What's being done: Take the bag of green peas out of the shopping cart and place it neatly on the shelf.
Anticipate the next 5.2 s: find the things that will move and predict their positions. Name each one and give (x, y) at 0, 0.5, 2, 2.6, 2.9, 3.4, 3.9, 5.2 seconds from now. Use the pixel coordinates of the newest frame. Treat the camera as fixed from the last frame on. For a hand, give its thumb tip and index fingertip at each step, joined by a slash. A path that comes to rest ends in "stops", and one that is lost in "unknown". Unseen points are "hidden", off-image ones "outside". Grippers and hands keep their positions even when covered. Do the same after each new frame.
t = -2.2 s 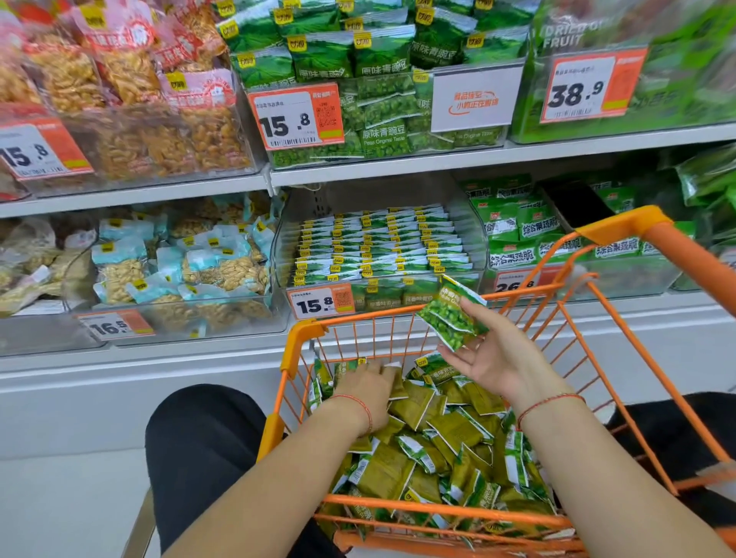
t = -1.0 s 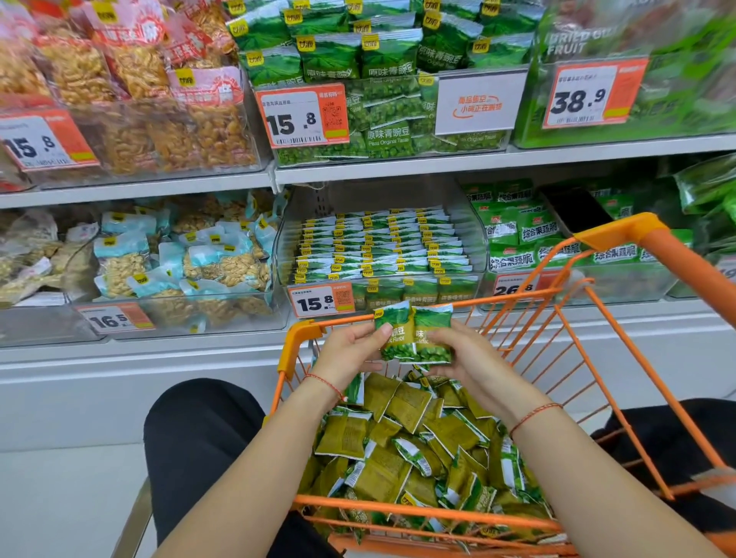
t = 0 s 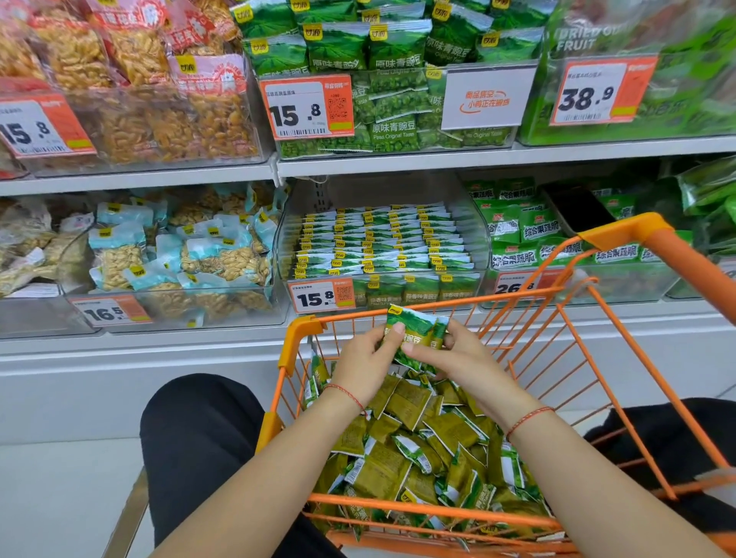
green pea packet: (414, 336) (371, 245) (318, 206) stops
green pea packet: hidden hidden hidden hidden hidden hidden (389, 413) (445, 311)
left hand: (400, 322)/(396, 354) (356, 241)/(355, 234) (293, 226)/(288, 212) (287, 227)/(285, 215) (320, 272)/(333, 274) (305, 389)/(320, 376) (333, 373)/(327, 366) (371, 306)/(358, 271)
right hand: (399, 342)/(418, 330) (355, 256)/(364, 241) (314, 204)/(329, 205) (332, 207)/(338, 204) (319, 253)/(327, 267) (346, 446)/(338, 393) (386, 404)/(383, 398) (436, 302)/(433, 310)

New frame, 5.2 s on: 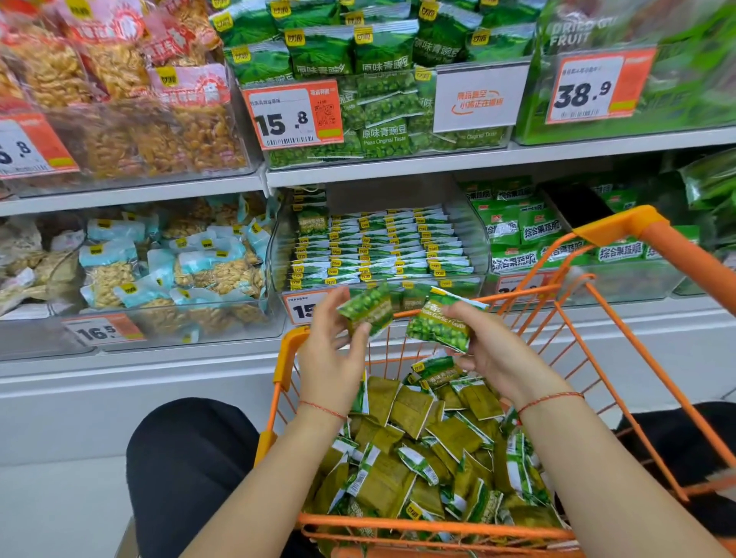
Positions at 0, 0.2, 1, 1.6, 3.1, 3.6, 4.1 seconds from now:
green pea packet: (444, 320) (445, 319) (419, 345) (424, 349) hidden hidden hidden
green pea packet: (368, 311) (357, 311) (365, 325) (385, 355) (345, 243) (321, 229) (311, 226)
left hand: (366, 318)/(351, 283) (357, 319)/(327, 282) (371, 333)/(368, 313) (392, 344)/(380, 327) (320, 221)/(344, 226) (260, 228)/(267, 221) (265, 226)/(270, 221)
right hand: (434, 311)/(432, 318) (434, 308)/(438, 315) (409, 335)/(446, 322) (401, 339)/(400, 339) (325, 256)/(340, 241) (308, 234)/(327, 216) (298, 229)/(319, 218)

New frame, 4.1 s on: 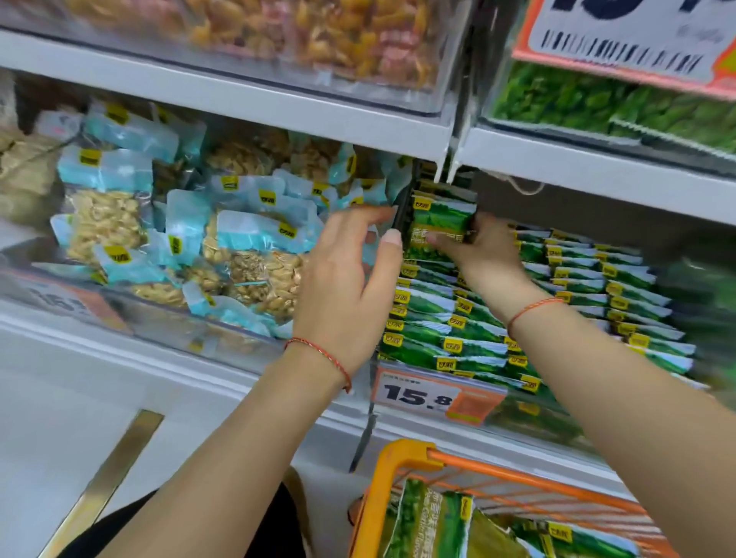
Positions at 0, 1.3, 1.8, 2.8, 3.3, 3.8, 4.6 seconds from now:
green pea packet: (439, 227) (437, 233) (446, 241) stops
left hand: (392, 226)/(396, 212) (401, 239)/(403, 217) (570, 473)/(590, 467) outside outside/(570, 514) outside outside/(613, 521)
right hand: (419, 225)/(450, 212) (429, 236)/(461, 231) (623, 362)/(606, 361) outside outside outside outside/(666, 556)

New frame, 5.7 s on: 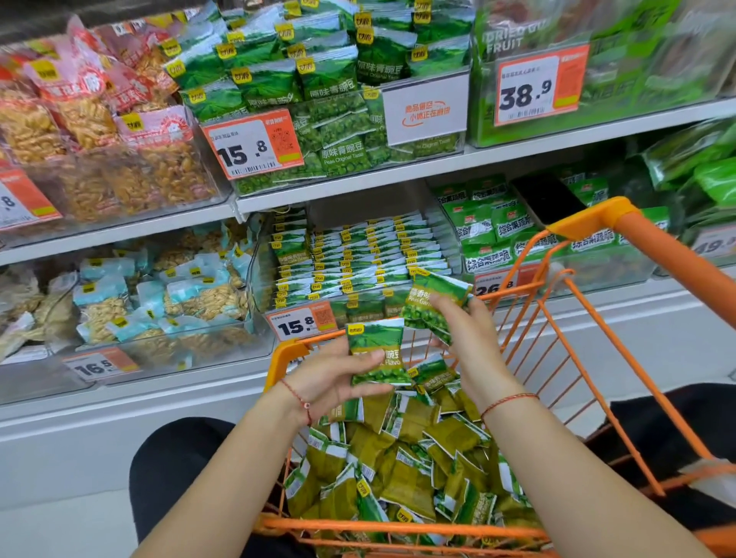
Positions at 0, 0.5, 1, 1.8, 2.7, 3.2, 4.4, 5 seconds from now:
green pea packet: (435, 304) (413, 311) hidden hidden hidden hidden hidden hidden
green pea packet: (377, 351) (377, 312) (358, 305) (284, 255) (291, 264) stops
green pea packet: hidden (342, 402) (342, 402) (342, 402) (342, 402) (342, 402) (352, 407) (360, 372)
left hand: (384, 360)/(378, 339) (387, 302)/(347, 289) (363, 300)/(336, 286) (231, 260)/(220, 246) (229, 263)/(215, 244) (238, 264)/(227, 245) (358, 392)/(327, 391) (361, 346)/(362, 346)
right hand: (432, 292)/(455, 288) (400, 311)/(396, 305) (349, 304)/(352, 301) (263, 260)/(296, 238) (287, 261)/(306, 252) (284, 261)/(305, 257) (377, 397)/(394, 398) (385, 353)/(387, 354)

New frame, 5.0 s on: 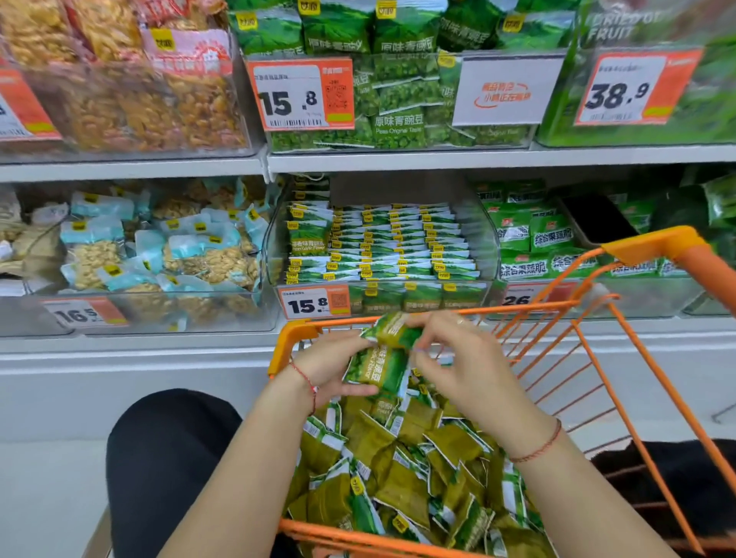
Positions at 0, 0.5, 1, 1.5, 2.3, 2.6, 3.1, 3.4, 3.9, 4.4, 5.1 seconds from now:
green pea packet: (377, 368) (357, 324) (360, 342) (380, 328) (532, 322) (526, 320) (470, 306) (456, 321) hidden hidden hidden
green pea packet: (394, 331) (411, 352) (392, 334) hidden hidden hidden hidden hidden hidden hidden hidden
green pea packet: hidden hidden hidden hidden (444, 376) (445, 384) (398, 335) (419, 320) (425, 316) (349, 257) (309, 249)
left hand: (382, 340)/(384, 341) (359, 306)/(372, 304) (356, 301)/(381, 314) (387, 319)/(397, 312) (443, 385)/(422, 373) (435, 390)/(425, 376) (378, 304)/(383, 315) (398, 283)/(403, 298) (411, 281)/(399, 279) (351, 245)/(341, 234) (215, 212)/(217, 198)
right hand: (413, 354)/(419, 357) (397, 370)/(403, 371) (414, 347)/(405, 347) (409, 326)/(405, 320) (544, 321)/(541, 320) (533, 319)/(533, 319) (478, 305)/(493, 306) (438, 327)/(445, 307) (419, 322)/(448, 303) (344, 275)/(347, 249) (297, 253)/(324, 222)

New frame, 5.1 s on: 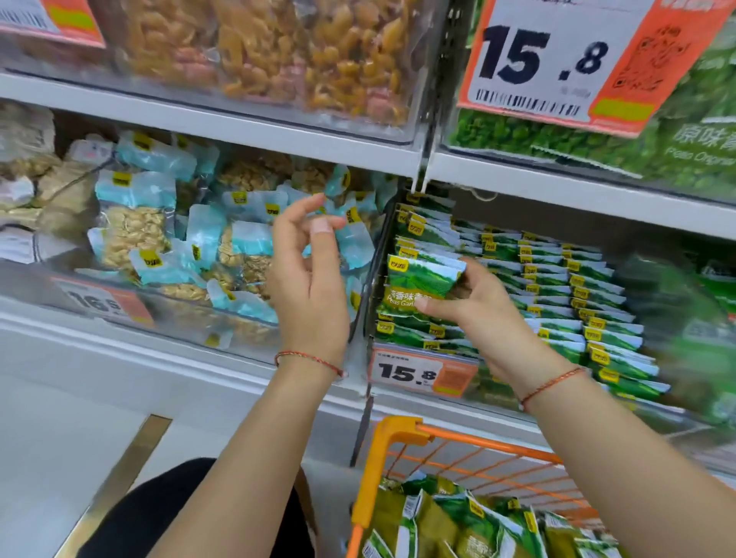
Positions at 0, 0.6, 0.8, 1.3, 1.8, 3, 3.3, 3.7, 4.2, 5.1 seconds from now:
green pea packet: (420, 285) (415, 292) (415, 297) (408, 295) (414, 303) stops
green pea packet: hidden hidden hidden hidden hidden outside (477, 517) outside outside hidden
green pea packet: hidden hidden hidden hidden hidden outside outside outside outside (507, 440)
left hand: (317, 219)/(326, 199) (325, 216)/(326, 189) (325, 219)/(328, 192) (342, 226)/(343, 197) (359, 244)/(345, 196) outside/(521, 547) (476, 480)/(517, 477) (571, 493)/(565, 475) (587, 552)/(563, 515) (575, 449)/(490, 383)
right hand: (408, 294)/(445, 248) (399, 290)/(443, 240) (400, 294)/(455, 241) (404, 292)/(411, 243) (447, 300)/(459, 236) outside/(531, 553) outside outside outside (500, 464)/(525, 432)

